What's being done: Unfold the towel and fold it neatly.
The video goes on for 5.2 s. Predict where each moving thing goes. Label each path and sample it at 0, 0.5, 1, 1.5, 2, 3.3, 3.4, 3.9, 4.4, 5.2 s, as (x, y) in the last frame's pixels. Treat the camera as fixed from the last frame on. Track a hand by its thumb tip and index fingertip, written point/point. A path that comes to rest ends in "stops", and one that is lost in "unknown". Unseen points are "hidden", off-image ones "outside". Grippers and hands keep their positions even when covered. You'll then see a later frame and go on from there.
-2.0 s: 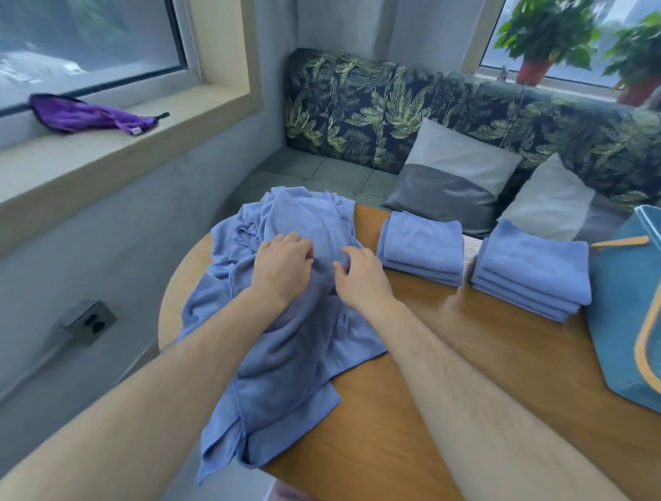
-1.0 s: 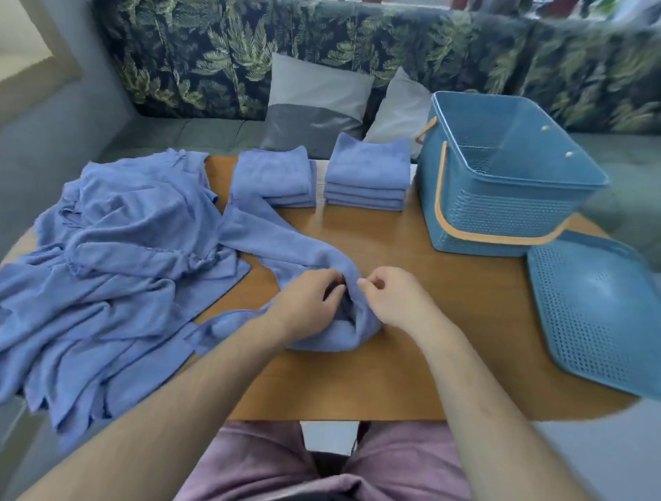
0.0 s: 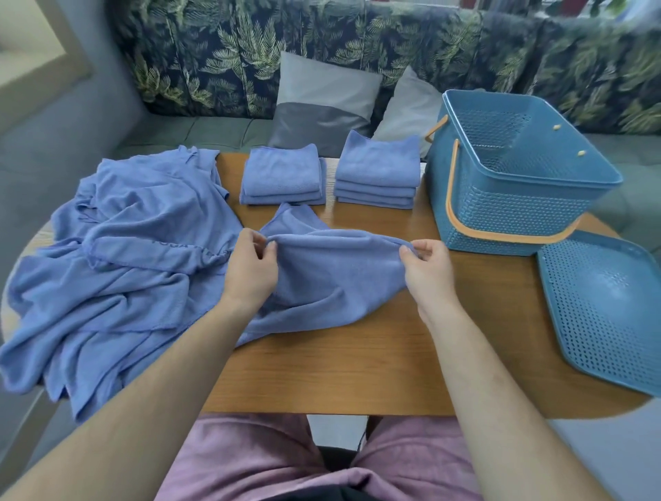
blue microfiber towel: (320, 277) (318, 274) (314, 251) (347, 162) (337, 194) (339, 256) (340, 257) (338, 273) (343, 307) (341, 329)
left hand: (272, 240)/(267, 246) (270, 216)/(263, 222) (247, 161)/(244, 158) (191, 22)/(202, 3) (245, 84)/(241, 38) (265, 259)/(265, 264) (265, 257)/(266, 264) (296, 274)/(293, 282) (336, 326)/(329, 295) (342, 284)/(339, 254)
right hand: (404, 247)/(411, 243) (399, 268)/(403, 250) (419, 193)/(424, 191) (478, 103)/(483, 48) (467, 108)/(467, 60) (425, 278)/(417, 286) (428, 279)/(419, 287) (398, 280)/(393, 279) (362, 331)/(358, 302) (355, 282)/(358, 254)

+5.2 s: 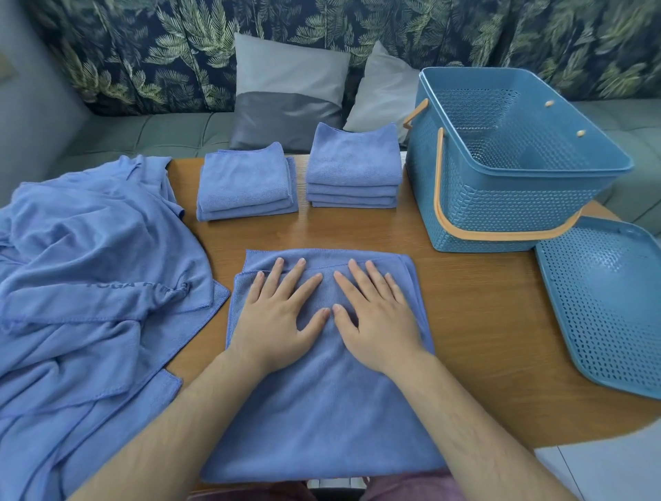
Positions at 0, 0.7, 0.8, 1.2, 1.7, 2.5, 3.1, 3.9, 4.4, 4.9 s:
blue microfiber towel: (328, 362) (336, 362) (335, 361) (334, 357) (333, 353) (330, 348) (313, 185) (319, 359) (320, 328) (316, 321)
left hand: (324, 309)/(318, 272) (299, 281)/(289, 274) (297, 281)/(286, 279) (265, 273)/(262, 274) (269, 262)/(265, 259) (256, 247)/(245, 251) (185, 76)/(175, 68) (222, 343)/(215, 351) (234, 283)/(230, 291) (250, 288)/(235, 275)
right hand: (339, 306)/(340, 270) (389, 275)/(391, 269) (397, 272)/(397, 272) (406, 262)/(407, 271) (407, 259)/(406, 263) (417, 254)/(415, 257) (457, 78)/(451, 87) (440, 358)/(432, 358) (409, 279)/(402, 285) (395, 277)/(406, 259)

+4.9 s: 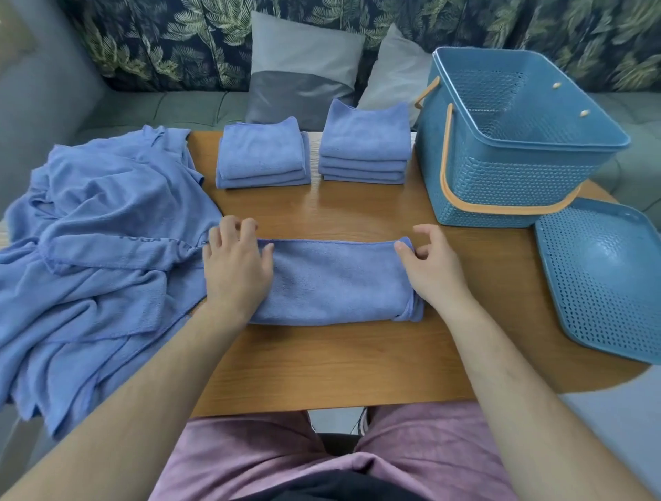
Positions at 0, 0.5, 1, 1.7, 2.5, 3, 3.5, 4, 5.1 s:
blue microfiber towel: (325, 281) (321, 283) (322, 284) (324, 283) (328, 278) (327, 266) (336, 281) (334, 280) (338, 301)
left hand: (266, 248)/(252, 236) (370, 290)/(371, 270) (370, 289)/(370, 267) (373, 296)/(371, 265) (323, 275)/(323, 245) (303, 264)/(315, 244) (325, 308)/(327, 287) (300, 323)/(304, 313) (294, 302)/(281, 278)
right hand: (400, 243)/(411, 228) (394, 313)/(423, 286) (400, 320)/(415, 288) (409, 297)/(414, 284) (343, 276)/(353, 250) (346, 276)/(347, 267) (363, 298)/(353, 285) (403, 349)/(369, 336) (387, 303)/(386, 296)

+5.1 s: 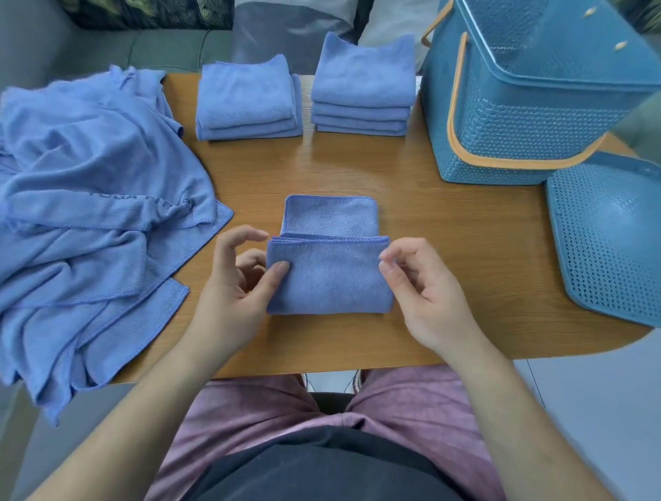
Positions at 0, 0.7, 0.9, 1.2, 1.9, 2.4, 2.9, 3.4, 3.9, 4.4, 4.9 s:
blue microfiber towel: (329, 263) (329, 229) (329, 227) (330, 225) (318, 197) (238, 59) (242, 90) (234, 91) (242, 83) stops
blue microfiber towel with printed logo: (93, 165) (93, 165) (93, 165) (93, 165) (93, 165) (93, 165) (93, 165) (93, 165) (138, 162) (146, 163) (215, 200)
left hand: (283, 264)/(267, 239) (311, 227)/(298, 190) (310, 221)/(297, 190) (329, 225)/(329, 198) (296, 203)/(294, 175) (210, 58)/(210, 43) (234, 76)/(237, 63) (223, 71)/(229, 65) (85, 125)/(89, 139) (73, 114)/(88, 108) (239, 241)/(260, 225)
right hand: (383, 266)/(383, 258) (363, 220)/(362, 180) (358, 215)/(360, 184) (340, 223)/(338, 200) (341, 203)/(346, 165) (257, 57)/(263, 29) (242, 74)/(244, 59) (232, 66)/(234, 57) (103, 135)/(104, 130) (117, 103)/(114, 109) (226, 182)/(236, 203)

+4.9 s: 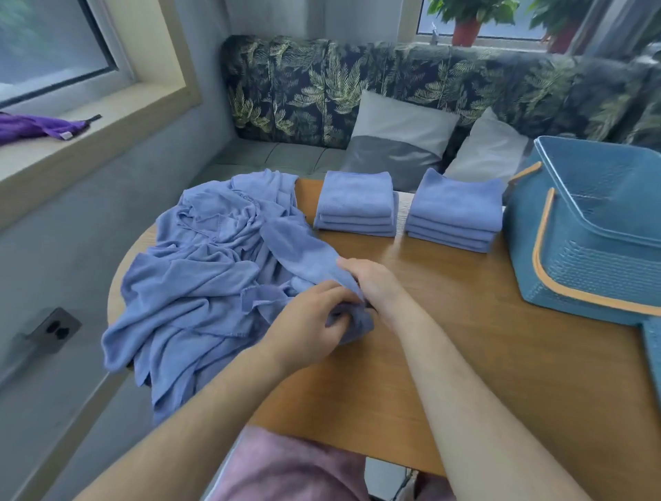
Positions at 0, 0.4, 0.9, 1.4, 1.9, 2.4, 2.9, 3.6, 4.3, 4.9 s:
blue microfiber towel with printed logo: (310, 274) (353, 316) (392, 353) (388, 354) (394, 349) (390, 366) (396, 356) (396, 343) (399, 302) (443, 260)
left hand: (340, 314)/(360, 305) (367, 319)/(370, 320) (405, 360)/(399, 372) (397, 366)/(391, 380) (392, 336)/(388, 345) (431, 358)/(446, 358) (442, 385)/(436, 389) (337, 289)/(334, 290) (349, 240)/(355, 218) (350, 94)/(367, 63)
right hand: (338, 265)/(343, 283) (409, 311)/(413, 321) (482, 382)/(465, 376) (467, 380)/(462, 383) (497, 364)/(491, 370) (434, 376)/(452, 371) (454, 371)/(470, 373) (560, 362)/(551, 360) (589, 320)/(593, 290) outside

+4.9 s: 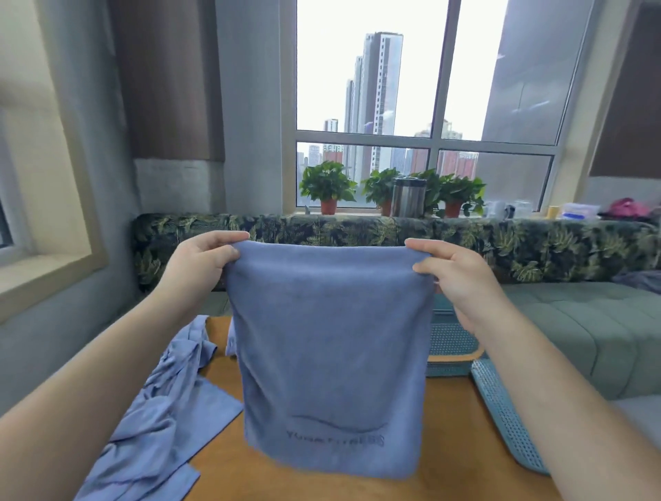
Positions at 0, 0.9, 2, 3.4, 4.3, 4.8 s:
blue microfiber towel with printed logo: (330, 351) (320, 399) (322, 443) (326, 496) stops
left hand: (242, 251)/(249, 237) (247, 405)/(257, 399) (313, 457)/(303, 458) (286, 438)/(272, 446) (278, 443)/(271, 444) (271, 427)/(269, 431)
right hand: (413, 264)/(404, 244) (394, 422)/(390, 416) (340, 476)/(346, 460) (397, 417)/(396, 419) (394, 434)/(393, 432) (390, 429)/(390, 429)

